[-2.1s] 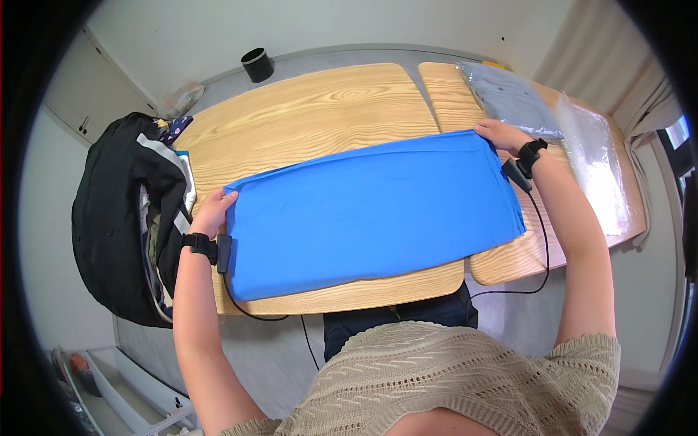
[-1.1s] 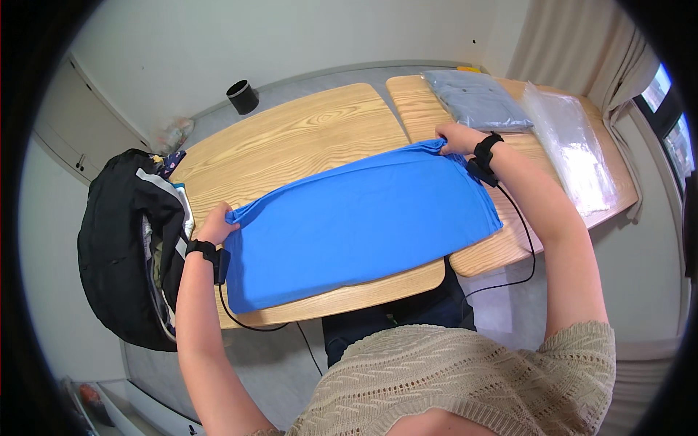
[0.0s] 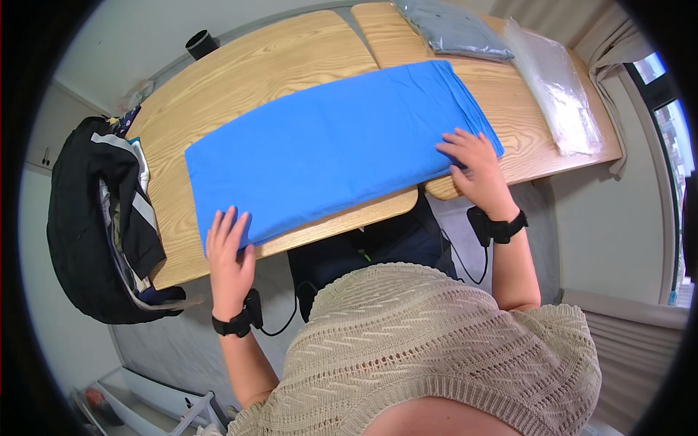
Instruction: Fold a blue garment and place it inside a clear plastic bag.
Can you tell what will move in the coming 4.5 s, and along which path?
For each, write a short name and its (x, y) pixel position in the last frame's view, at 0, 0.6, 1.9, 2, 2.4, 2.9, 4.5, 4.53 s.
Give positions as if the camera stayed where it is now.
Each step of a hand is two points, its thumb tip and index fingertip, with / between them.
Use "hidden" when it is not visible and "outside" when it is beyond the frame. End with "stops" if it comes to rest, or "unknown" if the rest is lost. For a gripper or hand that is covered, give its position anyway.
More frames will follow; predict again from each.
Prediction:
blue garment: (333, 147) (336, 149) (354, 143) (350, 145) (350, 145) (337, 144) (331, 151) (332, 150)
left hand: (241, 251)/(242, 220) (216, 240)/(205, 214) (230, 251)/(222, 229) (230, 251)/(221, 230) (227, 247)/(223, 229) (234, 232)/(223, 213) (224, 240)/(231, 218) (224, 242)/(231, 219)
right hand: (460, 166)/(446, 148) (459, 165)/(457, 145) (504, 149)/(507, 151) (500, 151)/(506, 154) (478, 149)/(493, 128) (465, 138)/(460, 129) (480, 143)/(456, 130) (480, 145)/(456, 131)

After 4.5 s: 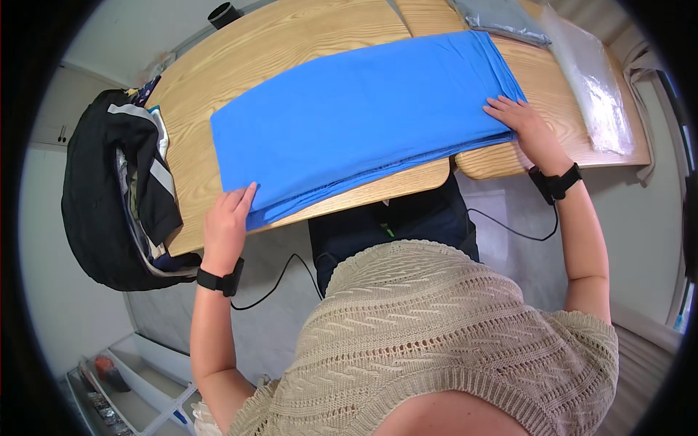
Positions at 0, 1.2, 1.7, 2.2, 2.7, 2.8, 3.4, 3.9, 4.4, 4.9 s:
blue garment: (360, 118) (368, 144) (365, 191) (362, 129) (367, 128) (369, 127) (358, 124) (358, 124) (358, 124) (354, 118)
left hand: (242, 207)/(251, 184) (217, 244)/(224, 222) (106, 253)/(99, 235) (219, 117)/(215, 112) (268, 140)/(246, 100) (268, 139)/(248, 99) (258, 141)/(239, 101) (199, 225)/(192, 218) (212, 231)/(221, 216) (215, 187)/(228, 169)
right hand: (513, 124)/(489, 108) (527, 183)/(515, 157) (614, 145)/(607, 124) (468, 57)/(470, 64) (473, 57)/(474, 66) (475, 54)/(475, 66) (485, 137)/(488, 113) (491, 134)/(493, 113) (492, 134)/(493, 114) (444, 143)/(444, 116)

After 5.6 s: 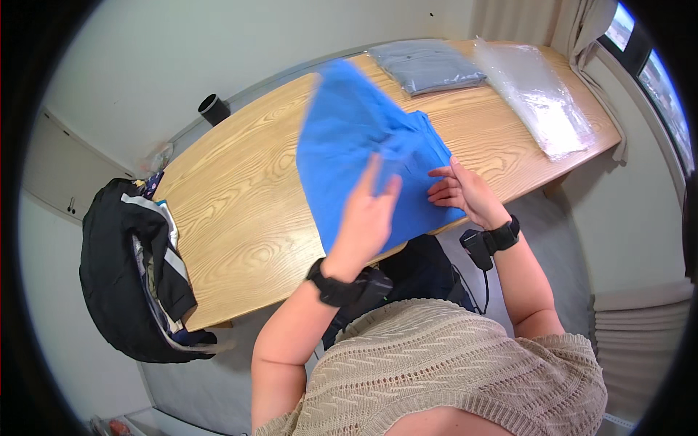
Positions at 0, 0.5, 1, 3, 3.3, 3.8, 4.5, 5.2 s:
blue garment: (365, 163) (382, 186) (391, 180) (320, 229) (323, 227) (316, 224) (310, 193) (310, 193)
left hand: (398, 179)/(383, 168) (360, 255)/(348, 211) (349, 253)/(356, 217) (257, 277)/(266, 239) (288, 307)/(282, 277) (247, 275)/(243, 262) (274, 254)/(265, 226) (293, 267)/(287, 249)
right hand: (452, 157)/(431, 176) (432, 169)/(424, 158) (452, 173)/(451, 167) (381, 242)/(353, 216) (411, 258)/(383, 240) (399, 233)/(384, 210) (388, 177)/(386, 166) (399, 198)/(396, 188)

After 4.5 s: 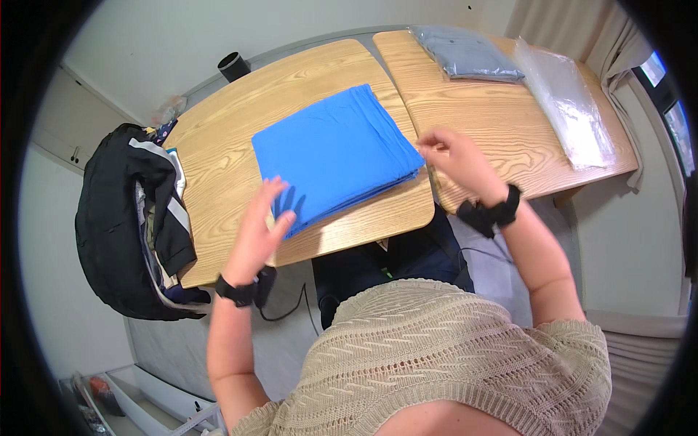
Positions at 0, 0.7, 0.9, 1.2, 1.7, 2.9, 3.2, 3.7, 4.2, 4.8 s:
blue garment: (333, 158) (333, 158) (333, 158) (333, 158) (333, 158) (278, 199) (272, 204) (273, 205) (221, 230) (297, 209)
clear plastic bag: (568, 106) (568, 106) (568, 106) (568, 106) (567, 98) (392, 106) (366, 124) (359, 117) (334, 115) (334, 115)
left hand: (287, 214)/(282, 183) (304, 230)/(301, 210) (302, 235)/(300, 214) (301, 237)/(297, 215) (299, 239)/(294, 215) (261, 277)/(257, 261) (272, 296)/(236, 267) (245, 271)/(238, 256) (145, 288)/(133, 276) (218, 213)/(227, 211)
right hand: (420, 149)/(419, 139) (427, 173)/(425, 162) (461, 105)/(462, 102) (497, 73)/(497, 73) (561, 112)/(562, 117) (337, 110)/(336, 113) (334, 138)/(337, 131) (381, 188)/(364, 158) (358, 201)/(324, 142) (338, 167)/(333, 172)

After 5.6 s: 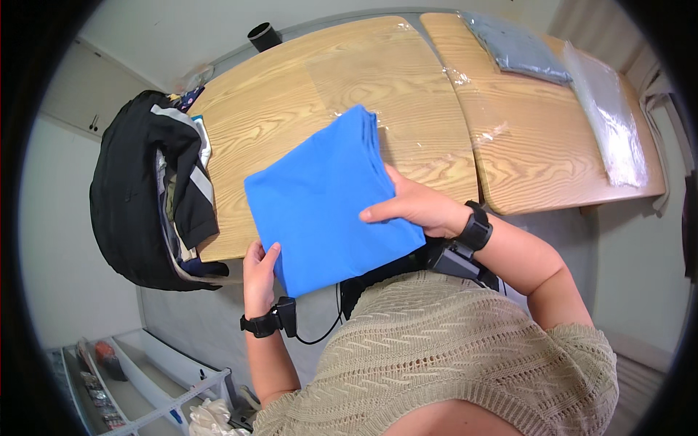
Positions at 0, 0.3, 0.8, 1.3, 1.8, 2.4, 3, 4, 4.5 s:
blue garment: (327, 205) (332, 207) (331, 208) (338, 200) (366, 178) (443, 154) (551, 183) (473, 194) (457, 178)
clear plastic bag: (398, 93) (398, 93) (398, 93) (398, 93) (398, 93) (398, 93) (399, 107) (394, 123) (402, 115)
left hand: (276, 243)/(277, 242) (275, 243)/(276, 241) (274, 256)/(274, 238) (316, 236)/(284, 190) (401, 224)/(372, 167) (353, 188)/(351, 168) (412, 184)/(404, 153) (381, 190)/(405, 129) (439, 180)/(468, 130)
right hand: (364, 211)/(356, 171) (376, 206)/(369, 170) (385, 204)/(378, 170) (386, 218)/(359, 193) (399, 184)/(381, 190) (471, 216)/(468, 181) (555, 246)/(557, 220) (511, 236)/(497, 209) (490, 208)/(480, 183)

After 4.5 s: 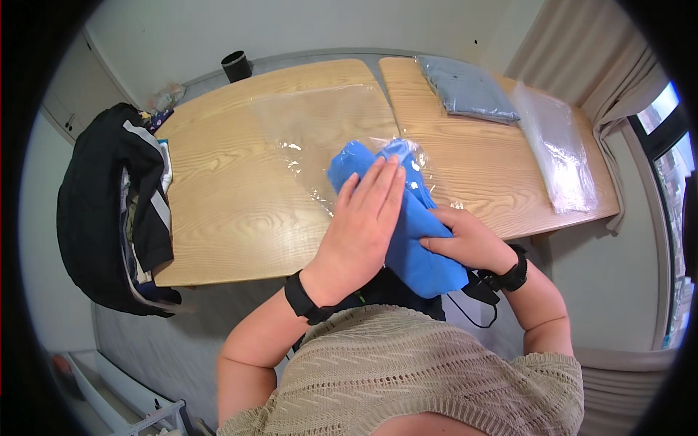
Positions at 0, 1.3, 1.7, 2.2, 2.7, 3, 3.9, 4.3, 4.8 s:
blue garment: (398, 216) (341, 180) (351, 185) (341, 174) (321, 145) (322, 145) (327, 154) stops
clear plastic bag: (344, 158) (335, 171) (342, 179) (340, 180) (329, 172) (328, 171) (330, 178) (325, 173) (325, 173)
left hand: (375, 217)/(402, 171) (336, 247)/(363, 219) (325, 260)/(351, 232) (355, 291)/(364, 264) (358, 290)/(368, 264) (363, 280)/(372, 258) (359, 280)/(359, 253) (367, 284)/(363, 251) (366, 284)/(363, 252)
right hand: (426, 242)/(417, 220) (395, 183)/(388, 163) (369, 255)/(362, 218) (357, 232)/(340, 202) (332, 194)/(319, 165) (348, 145)/(347, 129) (323, 170)/(344, 140) (344, 118)/(359, 105) (338, 126)/(362, 104)

